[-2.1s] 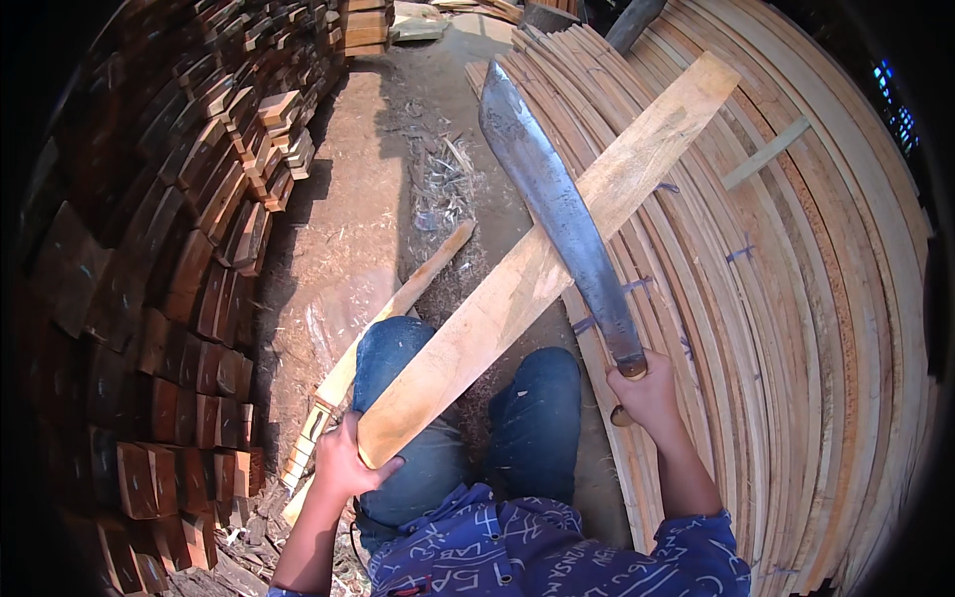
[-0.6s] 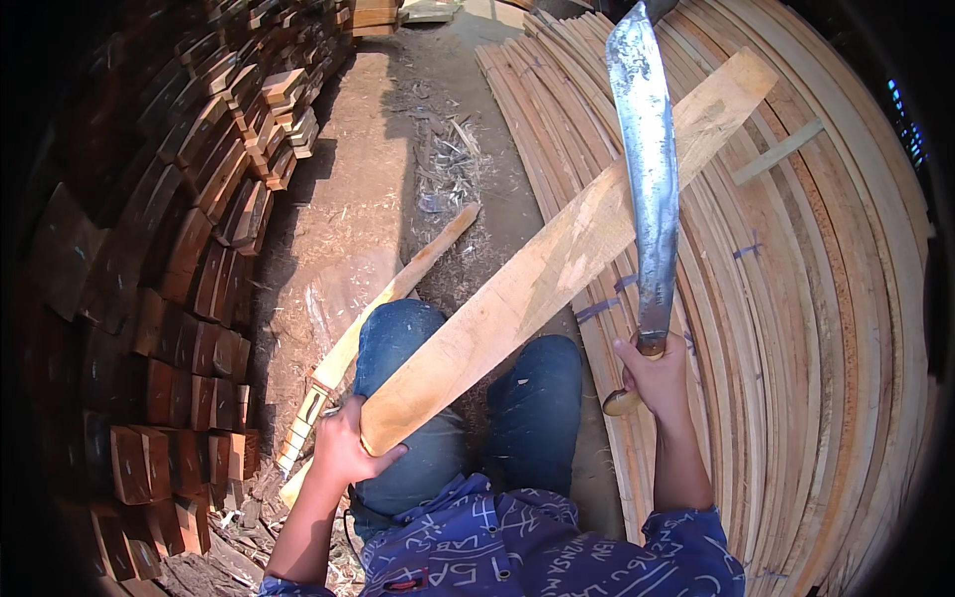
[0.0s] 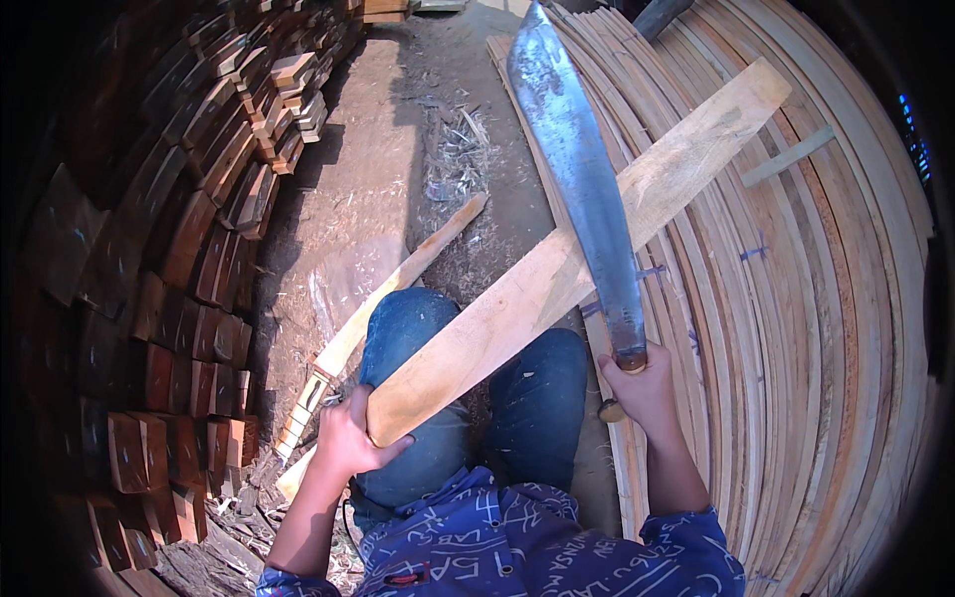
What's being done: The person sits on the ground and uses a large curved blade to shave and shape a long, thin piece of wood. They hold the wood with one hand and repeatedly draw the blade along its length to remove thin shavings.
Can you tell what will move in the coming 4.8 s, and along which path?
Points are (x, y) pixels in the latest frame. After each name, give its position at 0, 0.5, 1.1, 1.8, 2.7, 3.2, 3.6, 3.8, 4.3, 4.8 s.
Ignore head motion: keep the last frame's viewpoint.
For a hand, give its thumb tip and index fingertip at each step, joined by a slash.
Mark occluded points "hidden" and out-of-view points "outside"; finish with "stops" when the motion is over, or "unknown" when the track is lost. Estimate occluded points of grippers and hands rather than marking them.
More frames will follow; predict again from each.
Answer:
large curved machete: (601, 212) (664, 221) (633, 218) (620, 246) (705, 230) (682, 226) (616, 203) (614, 210) (613, 232) (424, 360)
long pale wooden plank: (575, 254) (578, 249) (569, 258) (557, 257) (576, 254) (572, 251) (569, 256) (567, 260) (569, 264) (522, 264)
left hand: (408, 440)/(373, 396) (408, 438)/(374, 394) (408, 439)/(379, 394) (406, 437)/(378, 392) (408, 441)/(383, 394) (410, 440)/(385, 393) (408, 442)/(383, 395) (409, 440)/(382, 396) (419, 442)/(393, 397) (424, 453)/(390, 416)
right hand: (604, 355)/(613, 361) (602, 362)/(606, 364) (576, 366)/(582, 367) (567, 380)/(577, 388) (609, 354)/(619, 365) (611, 359)/(621, 366) (599, 363)/(605, 364) (604, 357)/(612, 362) (583, 388)/(594, 380) (534, 397)/(549, 379)

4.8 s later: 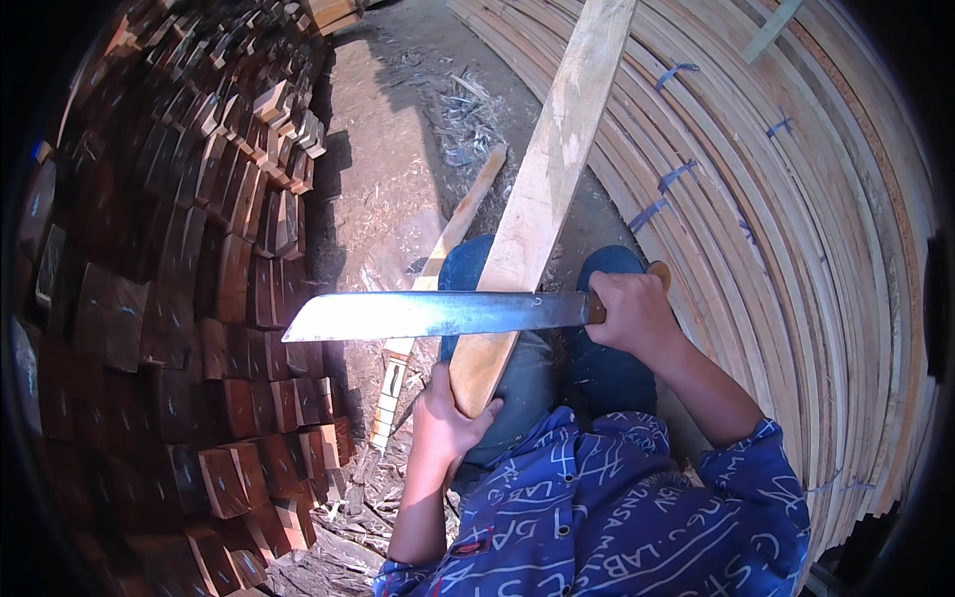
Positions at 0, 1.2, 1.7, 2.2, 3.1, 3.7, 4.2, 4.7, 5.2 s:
large curved machete: (475, 312) (490, 294) (483, 283) (468, 275) (466, 271) (477, 262) (472, 263) (482, 240) (450, 328)
long pale wooden plank: (543, 194) (539, 203) (530, 216) (519, 226) (499, 243) (506, 236) stops
right hand: (591, 321)/(601, 299) (602, 283)/(614, 274) (606, 290)/(613, 276) (593, 294)/(602, 280) (589, 300)/(595, 284) (587, 312)/(603, 290) (592, 291)/(595, 276) (608, 272)/(617, 259) (568, 330)/(577, 313)

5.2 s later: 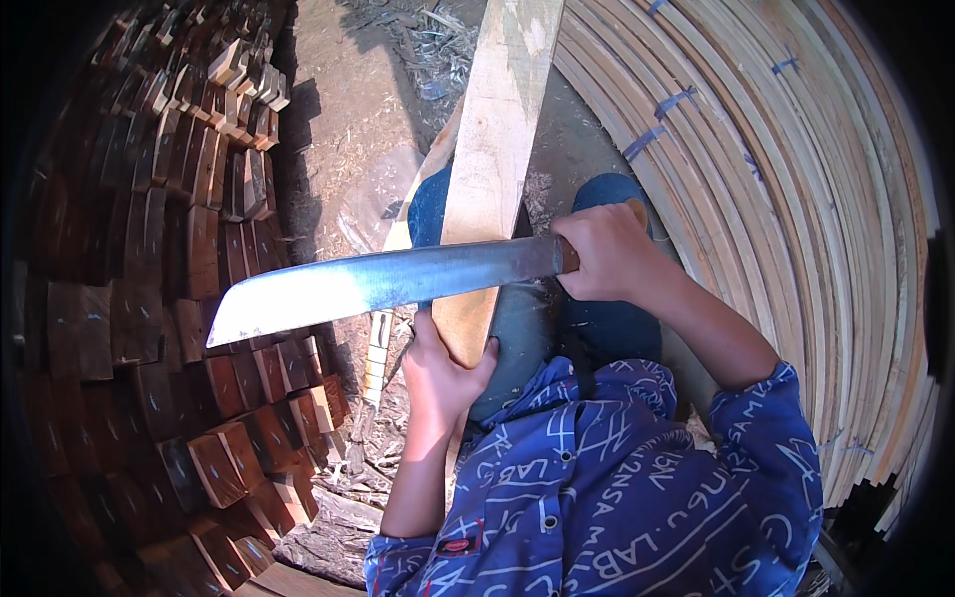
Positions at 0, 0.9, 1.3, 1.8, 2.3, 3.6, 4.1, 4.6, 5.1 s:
large curved machete: (428, 273) (457, 235) (458, 223) (462, 144) (434, 114) (457, 170) (450, 243) (442, 207) (466, 171)
right hand: (565, 268)/(574, 249) (582, 214)/(590, 200) (588, 201)/(598, 185) (611, 183)/(624, 172) (570, 216)/(578, 213) (605, 217)/(608, 198) (570, 230)/(581, 210) (586, 204)/(597, 189) (609, 174)/(615, 155)

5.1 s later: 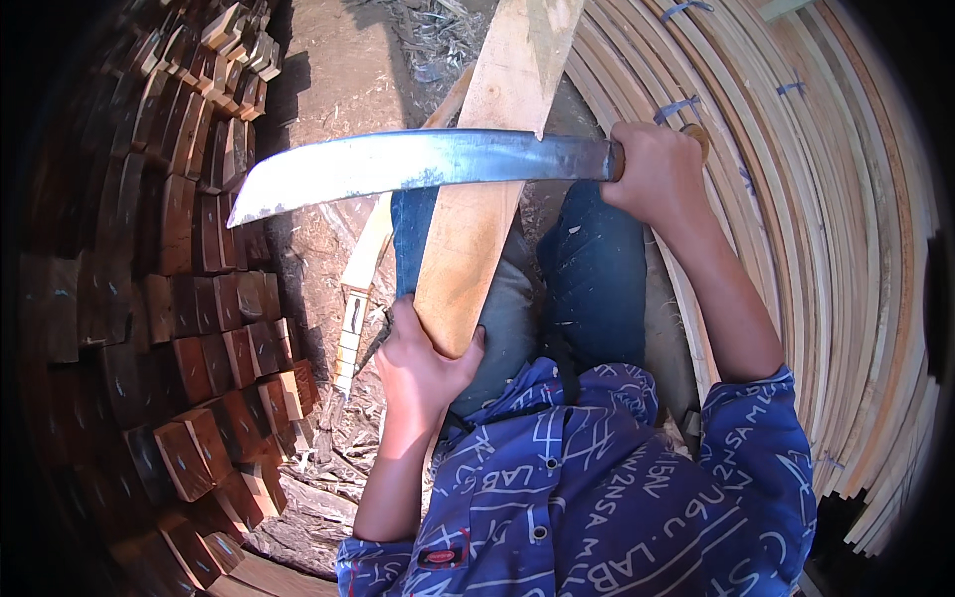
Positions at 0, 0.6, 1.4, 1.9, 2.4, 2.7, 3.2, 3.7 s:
large curved machete: (463, 155) (436, 141) (472, 91) (456, 129) (476, 74) (477, 72) (460, 193) (495, 71)
long pale wooden plank: (491, 161) (499, 154) (494, 142) (490, 139) (491, 132) (493, 128) (504, 127) (515, 121)
left hand: (475, 329)/(417, 303) (483, 318)/(424, 293) (478, 316)/(419, 287) (477, 318)/(418, 290) (475, 314)/(417, 287) (479, 312)/(412, 284) (482, 311)/(418, 283) (492, 301)/(427, 279)
right hand: (612, 174)/(620, 156) (588, 209)/(596, 187) (622, 184)/(631, 172) (607, 198)/(615, 181) (638, 168)/(642, 157) (629, 171)/(636, 164) (606, 211)/(612, 192) (655, 144)/(662, 134)

